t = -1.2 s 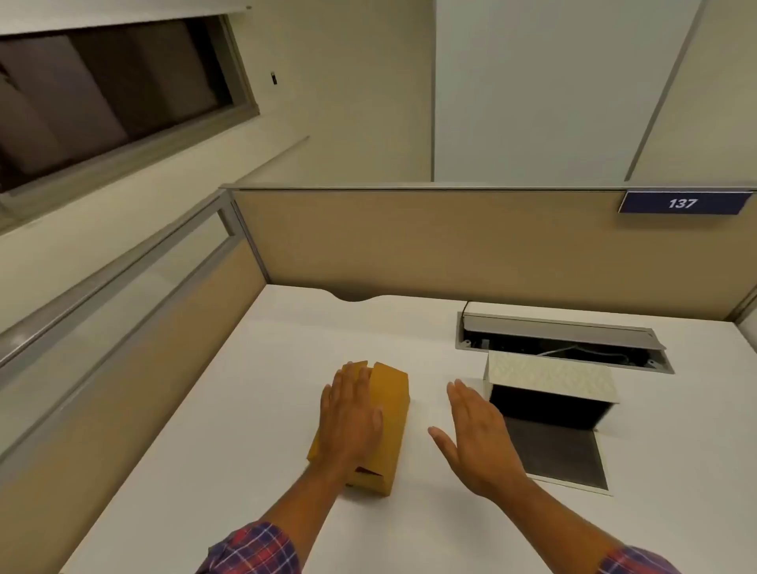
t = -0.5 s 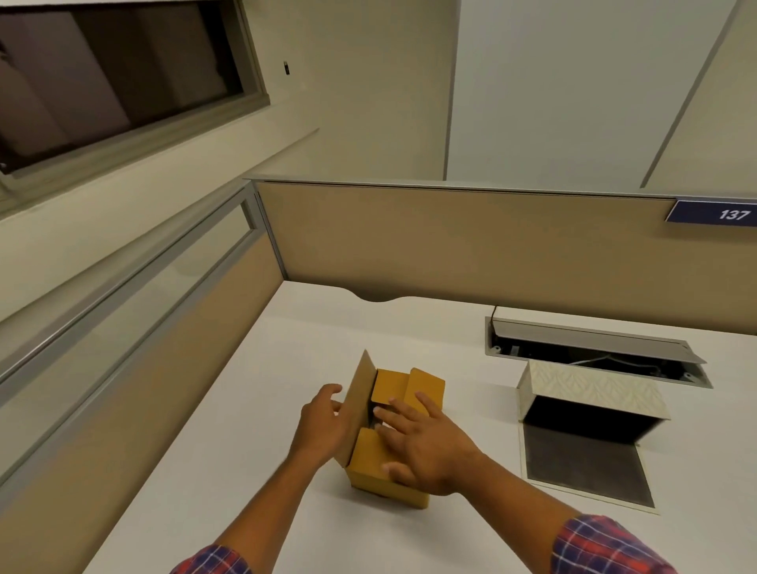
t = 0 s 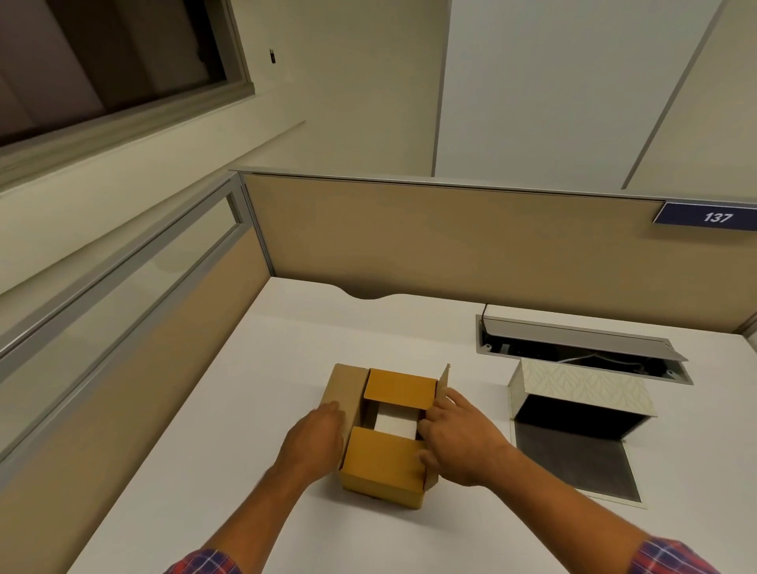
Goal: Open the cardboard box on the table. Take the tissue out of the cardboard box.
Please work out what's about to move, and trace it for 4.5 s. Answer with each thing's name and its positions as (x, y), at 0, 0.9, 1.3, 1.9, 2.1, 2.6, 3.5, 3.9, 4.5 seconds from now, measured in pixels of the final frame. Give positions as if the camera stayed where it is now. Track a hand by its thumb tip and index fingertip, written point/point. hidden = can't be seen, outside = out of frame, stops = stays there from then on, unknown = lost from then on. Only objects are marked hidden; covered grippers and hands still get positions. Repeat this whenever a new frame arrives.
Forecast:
brown cardboard box: (389, 436) (390, 454) (392, 457) (392, 452) (393, 452) (394, 448) stops
stack of white tissues: (396, 423) (396, 423) (396, 423) (396, 423) (396, 423) (400, 422) (409, 428) stops
left hand: (336, 428)/(341, 419) (348, 495)/(340, 413) (352, 501)/(341, 412) (357, 494)/(342, 411) (371, 487)/(346, 401) (414, 426)/(383, 403) (427, 447)/(395, 429) (428, 433)/(401, 427) (427, 430)/(410, 430)
right hand: (414, 455)/(431, 438) (413, 466)/(416, 461) (404, 427)/(408, 382) (416, 401)/(420, 368) (416, 401)/(422, 367) (423, 454)/(433, 412) (432, 460)/(440, 415) (432, 460)/(441, 414) (446, 443)/(449, 403)

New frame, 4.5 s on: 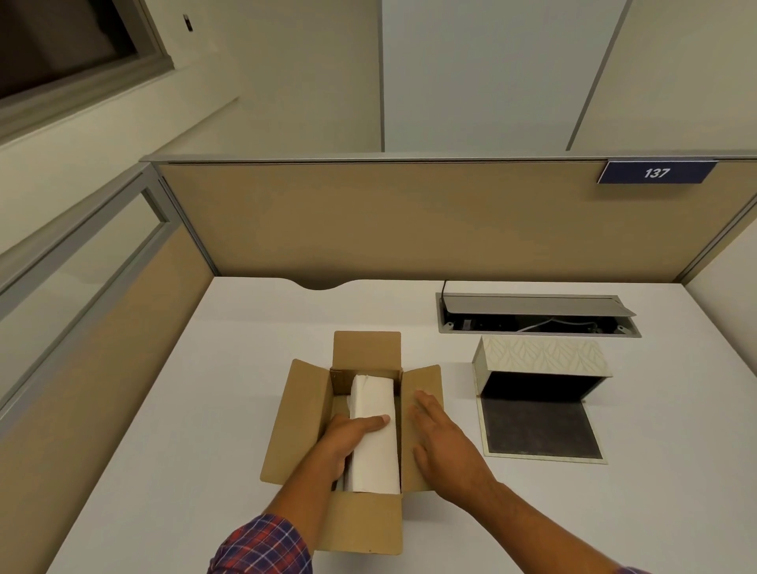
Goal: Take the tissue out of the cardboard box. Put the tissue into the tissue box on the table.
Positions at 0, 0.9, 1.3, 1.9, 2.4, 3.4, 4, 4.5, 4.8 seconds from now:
brown cardboard box: (361, 441) (332, 443) stops
stack of white tissues: (374, 436) (373, 425) (485, 441) (585, 430) (566, 425) (549, 403) (555, 411) (555, 411) hidden
cream patterned tissue box: (541, 373) (541, 373) (541, 373) (541, 373) (541, 373) (541, 373) (547, 363) (559, 387) (564, 407)
left hand: (392, 424)/(376, 425) (364, 401)/(374, 389) (472, 392)/(484, 399) (543, 397)/(529, 391) (519, 411)/(502, 421) (498, 384)/(481, 404) (493, 369)/(497, 356) (496, 385)/(497, 384) (502, 402)/(504, 410)
right hand: (412, 436)/(412, 394) (388, 434)/(406, 378) (477, 433)/(500, 383) (628, 458)/(626, 443) (613, 420)/(607, 423) (587, 388)/(592, 393) (618, 367)/(608, 361) (631, 395)/(622, 389) (635, 424)/(619, 427)

